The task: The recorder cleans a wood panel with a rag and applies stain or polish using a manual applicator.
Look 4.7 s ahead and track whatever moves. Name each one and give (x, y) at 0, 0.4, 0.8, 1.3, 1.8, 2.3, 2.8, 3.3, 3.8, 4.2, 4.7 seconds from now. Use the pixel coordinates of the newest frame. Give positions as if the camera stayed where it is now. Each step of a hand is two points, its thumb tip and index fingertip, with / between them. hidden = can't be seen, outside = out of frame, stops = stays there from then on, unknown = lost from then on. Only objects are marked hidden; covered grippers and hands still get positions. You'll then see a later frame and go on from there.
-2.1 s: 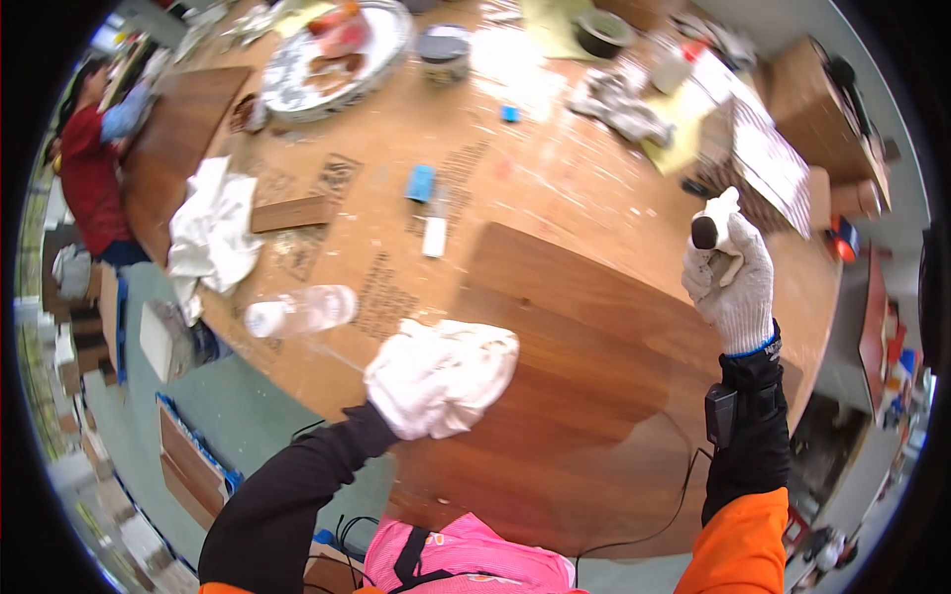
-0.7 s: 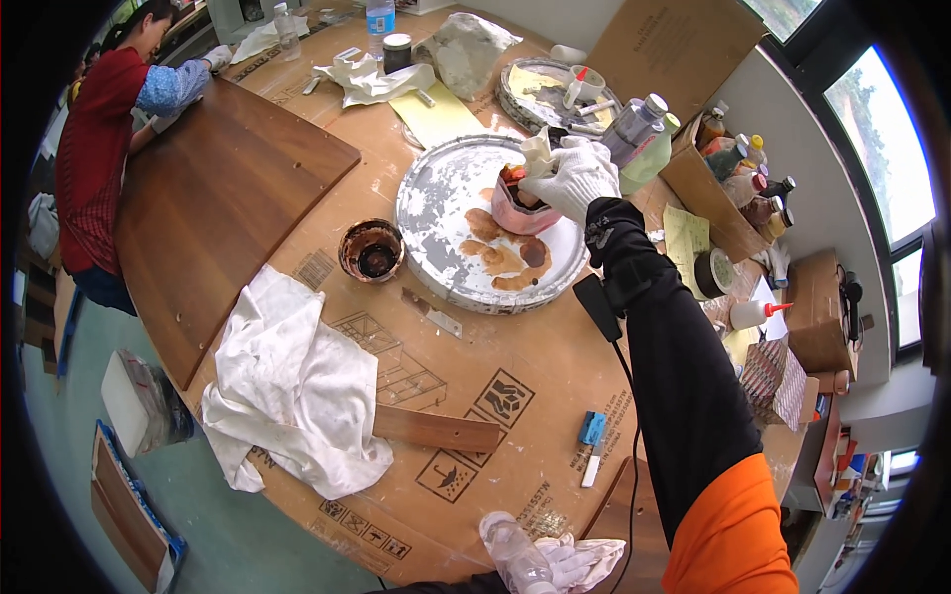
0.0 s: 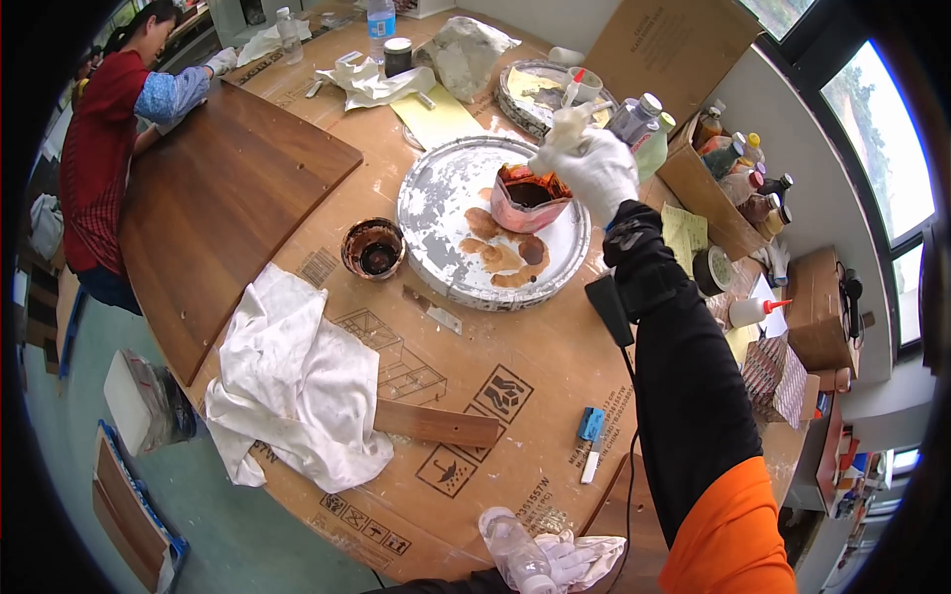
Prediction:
cloth-wrapped stain applicator: (562, 138) (575, 131) (664, 226) (773, 464) (671, 423) (645, 414) (676, 430) (673, 430) (676, 435) (727, 451) (741, 468)
crumpled white rag: (587, 558) (580, 559) (577, 556) (576, 558) (570, 558) (573, 558) (573, 559) (571, 559) (569, 561) (560, 562) (549, 563)
left hand: (586, 568)/(620, 551) (578, 570)/(601, 555) (567, 574)/(586, 560) (552, 571)/(577, 559) (543, 572)/(570, 560) (548, 573)/(572, 563) (547, 575)/(571, 563) (549, 573)/(571, 564) (549, 577)/(573, 563) (538, 578)/(561, 566) (530, 580)/(550, 566)
right hand: (542, 164)/(556, 157) (549, 150)/(563, 148) (690, 214)/(653, 206) (766, 477)/(761, 466) (656, 446)/(656, 423) (635, 443)/(631, 418) (662, 452)/(662, 436) (662, 456)/(662, 437) (667, 461)/(666, 439) (708, 468)/(711, 450) (724, 479)/(727, 466)

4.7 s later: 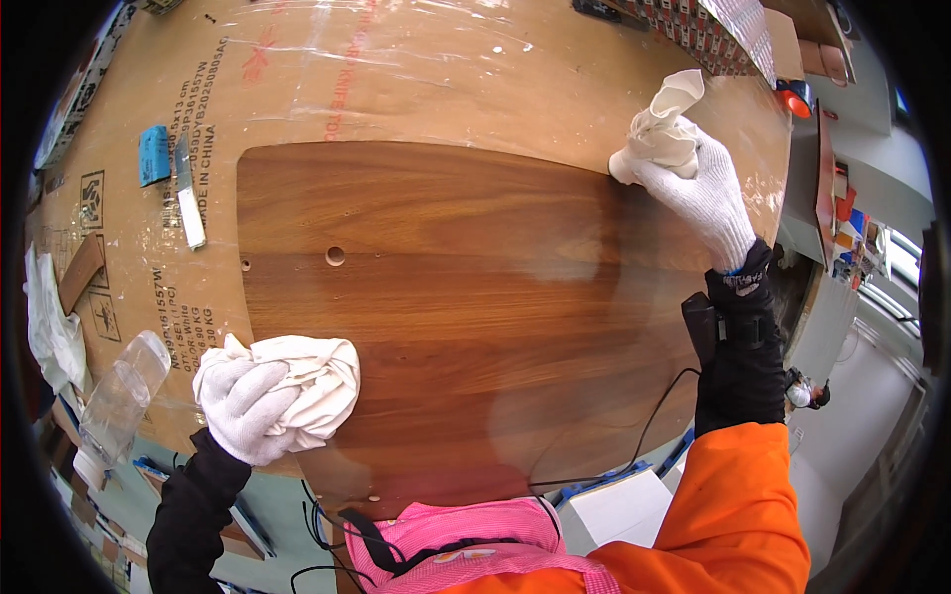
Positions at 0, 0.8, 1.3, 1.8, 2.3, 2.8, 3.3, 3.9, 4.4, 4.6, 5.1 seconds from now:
cloth-wrapped stain applicator: (660, 134) (685, 139) (738, 176) (750, 193) (739, 197) (756, 205) (758, 204) (782, 217) (785, 224) (805, 227) (379, 38)
crumpled white rag: (305, 386) (281, 386) (265, 387) (258, 388) (234, 385) (228, 389) (215, 386) (215, 384) (214, 383) (248, 377) (288, 375)
left hand: (290, 418)/(289, 395) (282, 419)/(271, 380) (266, 421)/(254, 375) (259, 422)/(243, 372) (228, 407)/(210, 357) (232, 412)/(208, 361) (208, 375)/(184, 333) (213, 373)/(184, 332) (211, 368)/(186, 333) (227, 358)/(227, 310) (281, 400)/(275, 388)
right hand: (618, 158)/(625, 132) (660, 172)/(660, 139) (708, 189)/(710, 170) (723, 203)/(723, 185) (723, 215)/(726, 200) (738, 223)/(740, 212) (740, 227)/(740, 219) (760, 236)/(762, 231) (767, 238)/(766, 235) (791, 232)/(788, 231) (335, 142)/(360, 83)

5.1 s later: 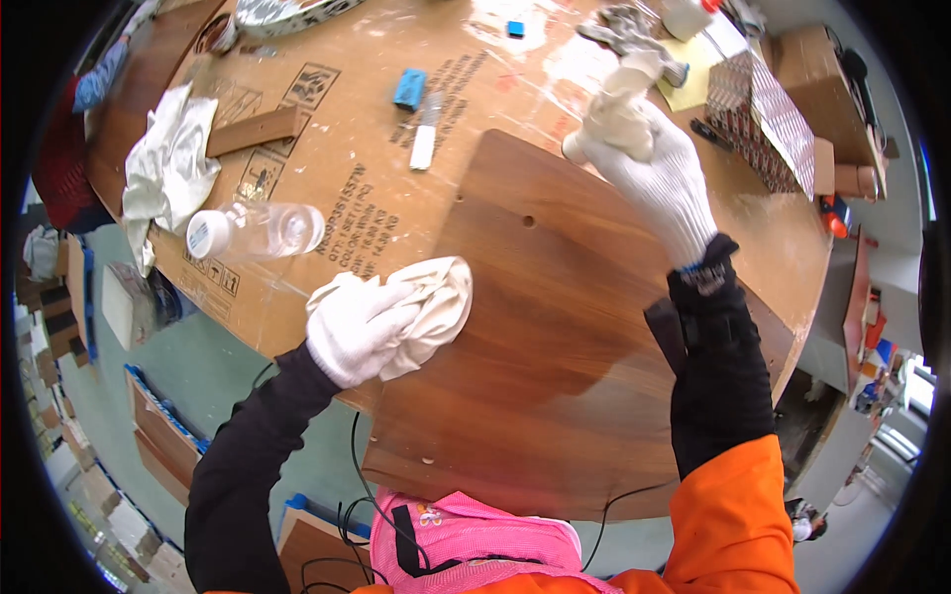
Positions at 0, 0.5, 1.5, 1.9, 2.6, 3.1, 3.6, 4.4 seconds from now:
cloth-wrapped stain applicator: (618, 111) (523, 67) (500, 76) (513, 69) (510, 72) (476, 126) (460, 212) (410, 320)
crumpled white rag: (418, 310) (328, 303) (335, 308) stops
left hand: (394, 332)/(405, 313) (304, 326)/(307, 294) (303, 329)/(308, 296) stops
right hand: (581, 151)/(593, 128) (512, 106)/(524, 95) (489, 113)/(504, 96) (504, 102)/(518, 89) (493, 115)/(503, 90) (460, 163)/(471, 143) (459, 194)/(462, 180) (407, 319)/(402, 285)

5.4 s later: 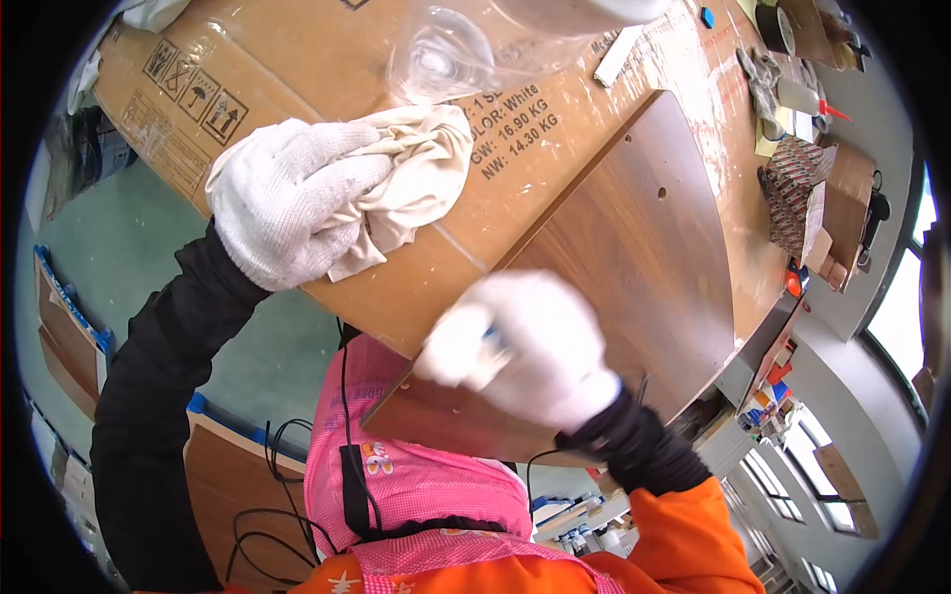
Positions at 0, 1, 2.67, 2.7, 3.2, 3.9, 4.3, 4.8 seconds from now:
cloth-wrapped stain applicator: (461, 347) (556, 238) (467, 341) (459, 353) (457, 348) (437, 369) (648, 151) (685, 105)
crumpled white rag: (391, 175) (408, 167) (428, 163) (431, 160) (430, 160) (403, 178) (402, 172) (389, 175)
left hand: (344, 206)/(377, 162) (388, 172)/(400, 144) (425, 160)/(430, 129) (424, 159)/(429, 130) (424, 164)/(433, 129) (389, 173)/(418, 132) (359, 183)/(401, 154) (350, 202)/(381, 168)
right hand: (461, 332)/(463, 295) (520, 256)/(537, 229) (435, 355)/(440, 336) (438, 352)/(443, 335) (430, 351)/(432, 338) (438, 370)/(437, 333) (597, 173)/(608, 146) (657, 110)/(666, 105)

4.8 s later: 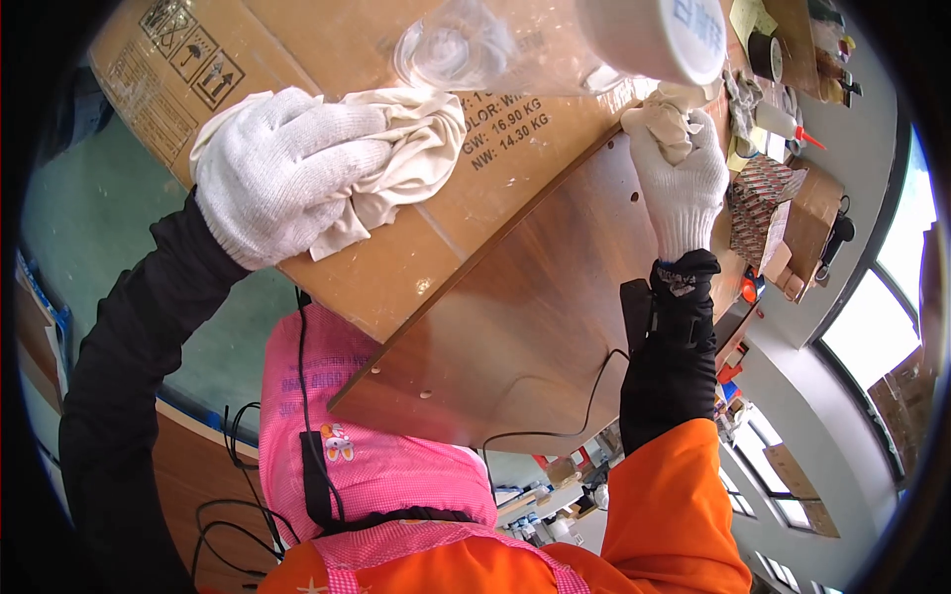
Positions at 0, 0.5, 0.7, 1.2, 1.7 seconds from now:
cloth-wrapped stain applicator: (669, 119) (684, 97) (628, 159) (711, 87) (539, 212)
crumpled white rag: (379, 156) (379, 163) (374, 172) (328, 228) (371, 170)
left hand: (335, 180)/(373, 148) (324, 193)/(362, 155) (323, 196)/(359, 160) (305, 209)/(343, 168) (321, 193)/(359, 156)
right hand: (641, 119)/(650, 116) (652, 106)/(664, 100) (604, 167)/(611, 149) (677, 86)/(692, 73) (534, 220)/(546, 197)

